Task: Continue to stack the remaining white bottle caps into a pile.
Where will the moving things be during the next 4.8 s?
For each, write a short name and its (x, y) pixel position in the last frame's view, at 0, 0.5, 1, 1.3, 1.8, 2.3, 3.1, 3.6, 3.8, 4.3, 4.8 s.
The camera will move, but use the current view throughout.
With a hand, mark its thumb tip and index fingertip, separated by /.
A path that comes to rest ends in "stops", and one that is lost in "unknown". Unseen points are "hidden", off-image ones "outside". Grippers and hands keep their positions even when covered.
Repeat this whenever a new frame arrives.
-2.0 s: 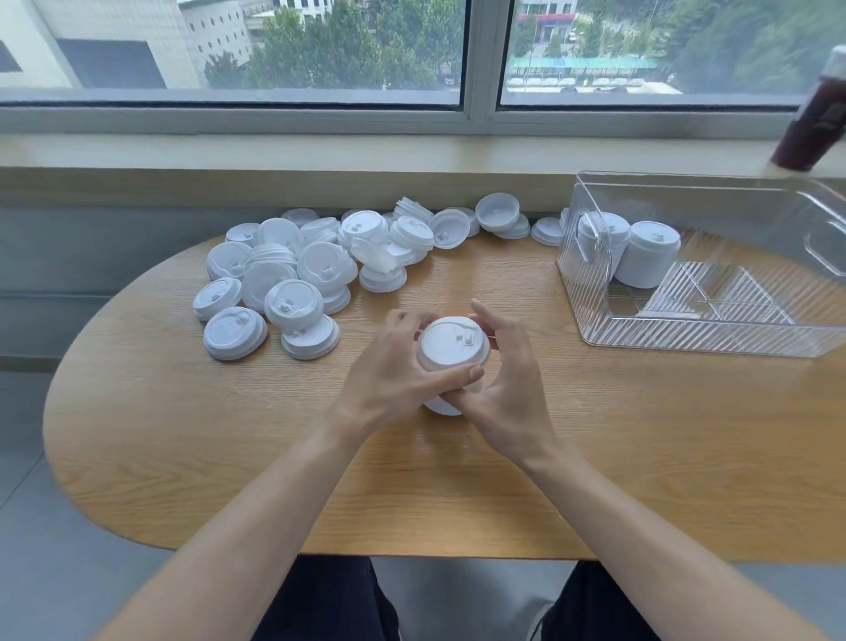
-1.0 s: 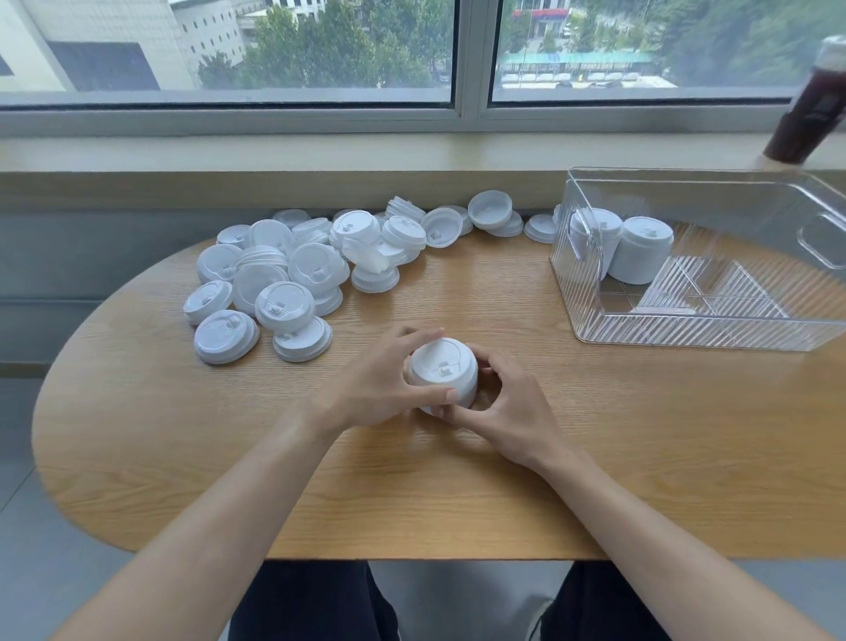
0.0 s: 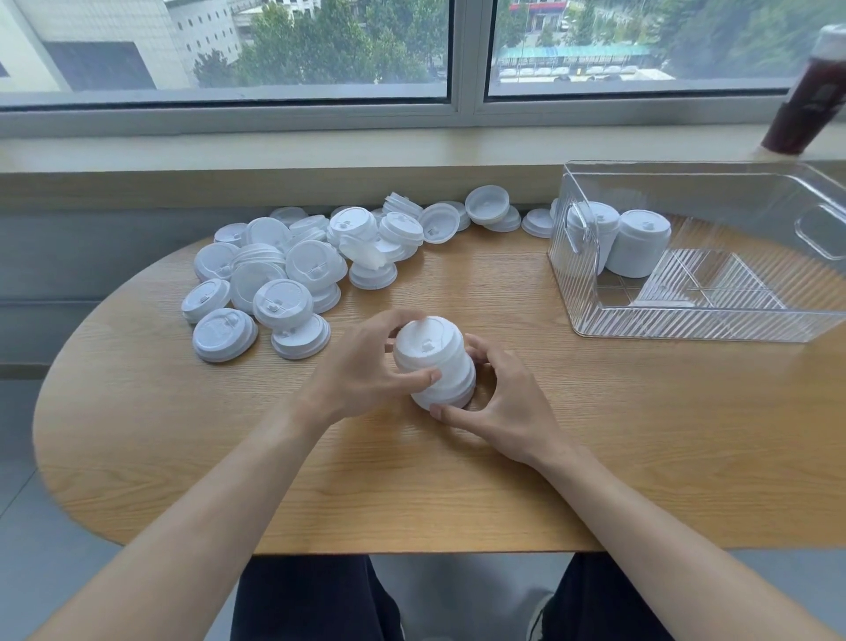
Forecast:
stack of white lids: (432, 353) (438, 363) (435, 361) (440, 374) (441, 376) (440, 377) (417, 392) stops
white cup lid: (223, 332) (223, 332) (223, 332) (223, 332) (223, 332) (223, 332) (223, 332) (223, 332) (223, 331) (226, 341) (316, 362)
white cup lid: (301, 338) (301, 338) (301, 338) (301, 338) (301, 338) (301, 338) (301, 338) (301, 338) (300, 335) (308, 349) (431, 362)
white cup lid: (282, 304) (282, 304) (282, 304) (282, 304) (282, 304) (282, 304) (282, 304) (282, 304) (282, 304) (260, 327) (367, 354)
left hand: (440, 374)/(429, 319) (446, 388)/(437, 334) (446, 386)/(433, 325) (447, 402)/(441, 337) (445, 389)/(428, 343) (444, 393)/(422, 343) (311, 373)/(312, 354) (221, 364)/(195, 335) (240, 350)/(191, 318) (237, 358)/(204, 332) (324, 391)/(301, 350)
right hand: (431, 412)/(460, 336) (430, 411)/(454, 342) (445, 404)/(460, 339) (476, 366)/(463, 336) (461, 372)/(455, 345) (459, 375)/(456, 347) (385, 420)/(376, 396) (295, 366)/(311, 329) (265, 349)/(314, 307) (279, 370)/(315, 321) (417, 403)/(430, 330)

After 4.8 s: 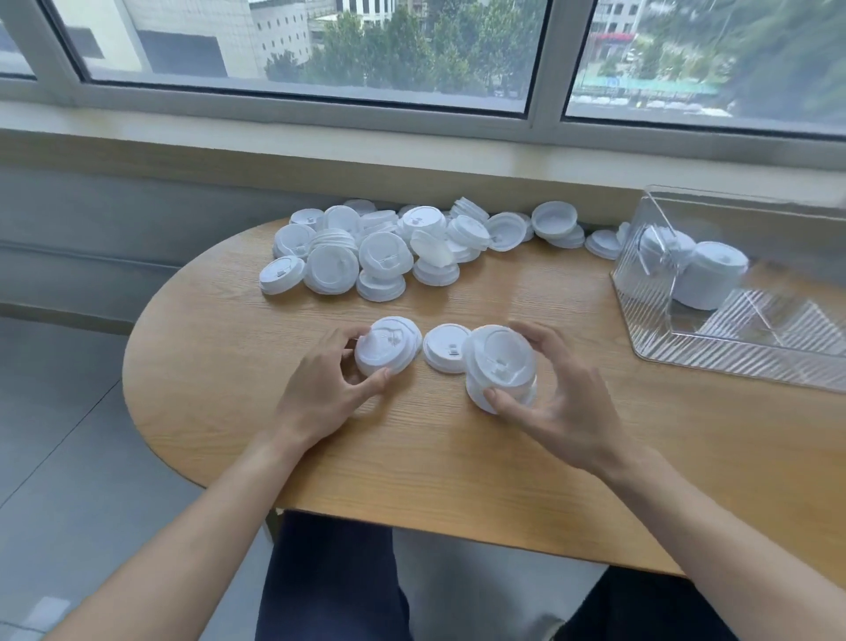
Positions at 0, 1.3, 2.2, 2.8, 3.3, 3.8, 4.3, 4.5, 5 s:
stack of white lids: (497, 397) (497, 397) (497, 397) (497, 397) (497, 397) (497, 397) (483, 375) (492, 370) (497, 371)
white cup lid: (385, 345) (420, 329) (485, 364) (481, 374) hidden hidden hidden hidden hidden
white cup lid: hidden hidden (430, 308) (430, 308) (427, 312) (464, 348) (484, 358) (493, 355) (498, 356)
white cup lid: (447, 346) (447, 346) (489, 321) (514, 303) (505, 351) hidden hidden hidden hidden
left hand: (392, 372)/(373, 331) (437, 354)/(409, 305) (470, 391)/(479, 330) (439, 351)/(453, 325) (445, 323)/(412, 291) (467, 373)/(456, 312) (497, 400)/(480, 331) (493, 392)/(481, 332) (497, 393)/(494, 333)
right hand: (486, 396)/(506, 328) (488, 401)/(495, 345) (479, 350)/(492, 315) (503, 328)/(517, 296) (496, 394)/(492, 339) (466, 417)/(478, 335) (468, 408)/(483, 346) (476, 405)/(493, 345) (481, 406)/(501, 344)

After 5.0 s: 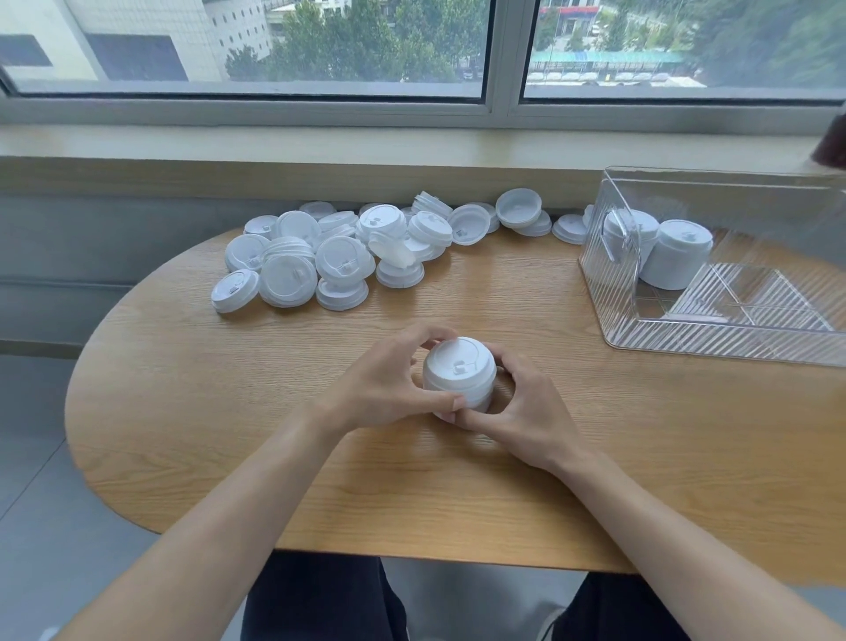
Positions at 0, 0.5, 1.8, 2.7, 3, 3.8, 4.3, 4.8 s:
white cup lid: (400, 274) (400, 274) (400, 274) (400, 274) (400, 274) (406, 268) (413, 283) (408, 339)
white cup lid: (430, 229) (430, 229) (430, 229) (430, 229) (430, 229) (433, 224) (464, 251) (513, 322)
translucent white cup lid: (390, 250) (390, 250) (390, 250) (390, 250) (390, 250) (388, 232) (393, 247) (371, 293)
left hand: (461, 400)/(455, 337) (463, 379)/(449, 327) (456, 382)/(446, 345) (409, 348)/(411, 331) (393, 318)/(390, 295) (418, 272)/(376, 240) (429, 295)/(394, 269) (423, 358)/(391, 317)
right hand: (445, 415)/(463, 348) (444, 415)/(468, 339) (480, 371)/(473, 343) (506, 336)/(492, 323) (475, 314)/(476, 296) (422, 226)/(453, 220) (448, 264)/(477, 245) (496, 347)/(521, 299)

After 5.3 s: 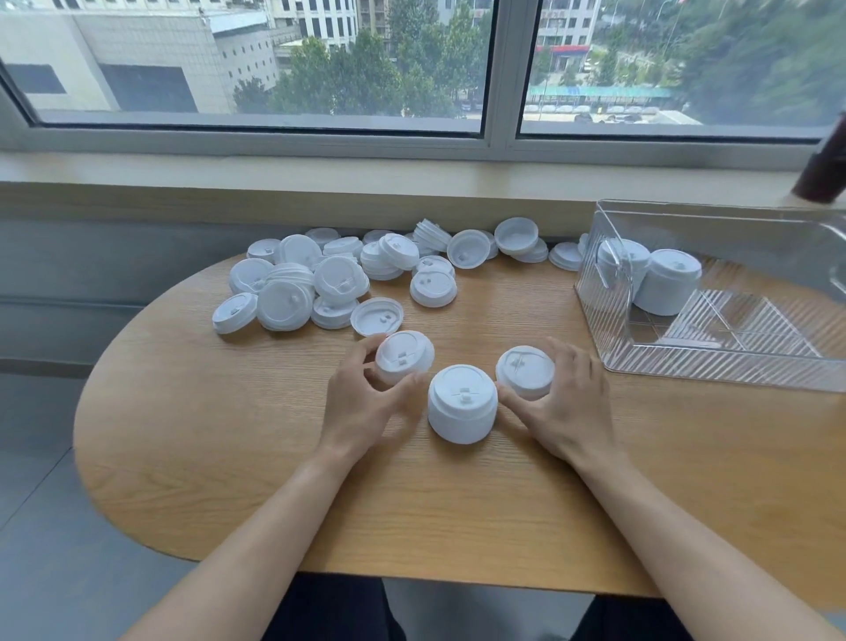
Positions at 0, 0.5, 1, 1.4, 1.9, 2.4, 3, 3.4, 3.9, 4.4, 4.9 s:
white cup lid: (404, 355) (459, 383) (444, 370) (432, 358) (416, 344) (459, 382) hidden hidden hidden hidden hidden
white cup lid: (525, 371) (542, 356) (486, 372) (467, 381) (475, 380) (517, 341) (465, 383) stops
left hand: (422, 377)/(391, 339) (477, 415)/(448, 354) (466, 389)/(454, 330) (478, 406)/(455, 337) (426, 351)/(398, 324) (481, 402)/(451, 353) (464, 424)/(431, 357) (470, 424)/(449, 367) (471, 420)/(453, 358) (453, 388)/(447, 355) (450, 394)/(446, 359)
right hand: (498, 386)/(548, 343) (513, 371)/(556, 332) (488, 411)/(476, 338) (460, 430)/(470, 335) (468, 412)/(476, 349) (501, 352)/(525, 321) (442, 406)/(469, 357) (455, 413)/(470, 352) (457, 412)/(464, 355) (471, 395)/(470, 358) (461, 403)/(470, 357)

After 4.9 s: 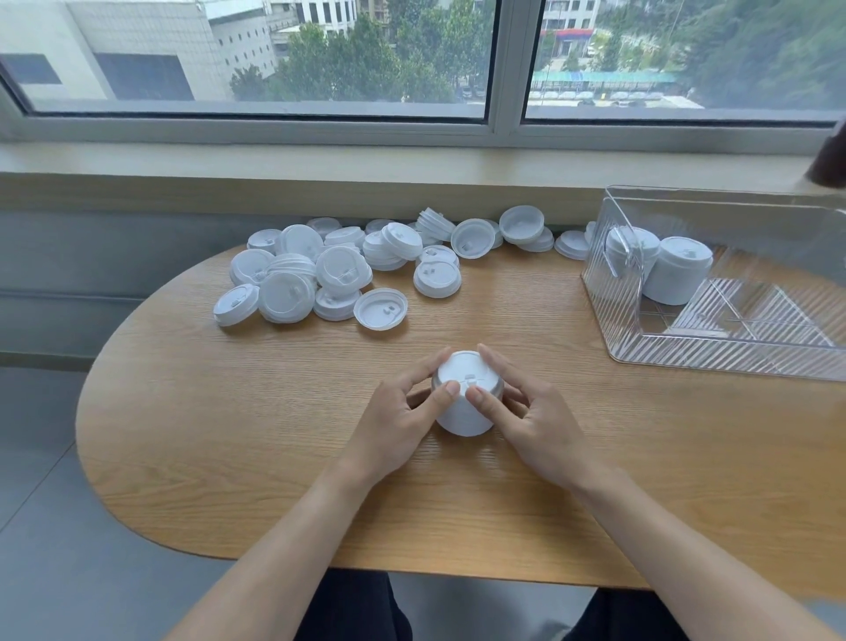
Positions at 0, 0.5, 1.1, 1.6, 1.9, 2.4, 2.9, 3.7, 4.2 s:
translucent white cup lid: (381, 309) (381, 309) (379, 299) (382, 297) (381, 302) (395, 342) (399, 345) (401, 343) (426, 337)
white cup lid: (438, 279) (438, 279) (438, 279) (436, 274) (453, 283) (501, 324) (458, 365) (461, 372) (470, 367)
left hand: (456, 385)/(452, 349) (445, 378)/(442, 348) (397, 313)/(360, 285) (404, 310)/(368, 275) (402, 316)/(369, 282) (410, 353)/(382, 310) (419, 352)/(385, 312) (424, 357)/(388, 311) (445, 362)/(408, 287)
right hand: (468, 395)/(476, 347) (466, 390)/(479, 344) (454, 313)/(474, 289) (421, 284)/(460, 269) (445, 297)/(472, 279) (510, 341)/(514, 315) (474, 390)/(466, 318) (465, 407)/(457, 343) (462, 373)/(460, 332)

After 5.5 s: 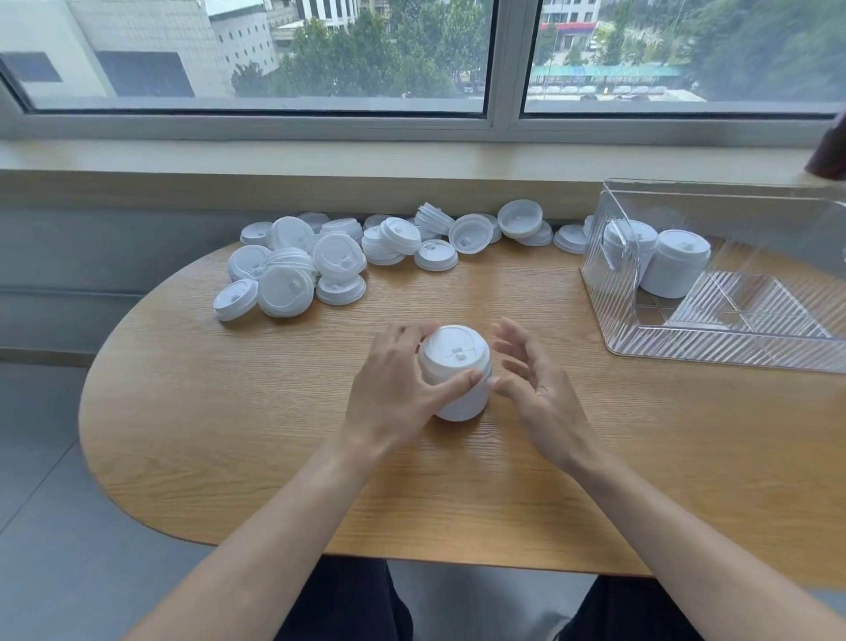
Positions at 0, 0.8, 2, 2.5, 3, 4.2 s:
white cup lid: (435, 255) (435, 255) (435, 255) (435, 255) (435, 255) (431, 288)
white cup lid: (469, 234) (469, 234) (469, 234) (469, 234) (469, 234) (498, 276)
left hand: (478, 372)/(441, 327) (463, 385)/(437, 334) (441, 368)/(437, 345) (408, 338)/(412, 333) (447, 294)/(418, 262) (436, 303)/(416, 279)
right hand: (490, 377)/(494, 321) (470, 369)/(466, 339) (454, 364)/(467, 342) (494, 330)/(488, 323) (476, 284)/(492, 255) (477, 291)/(517, 260)

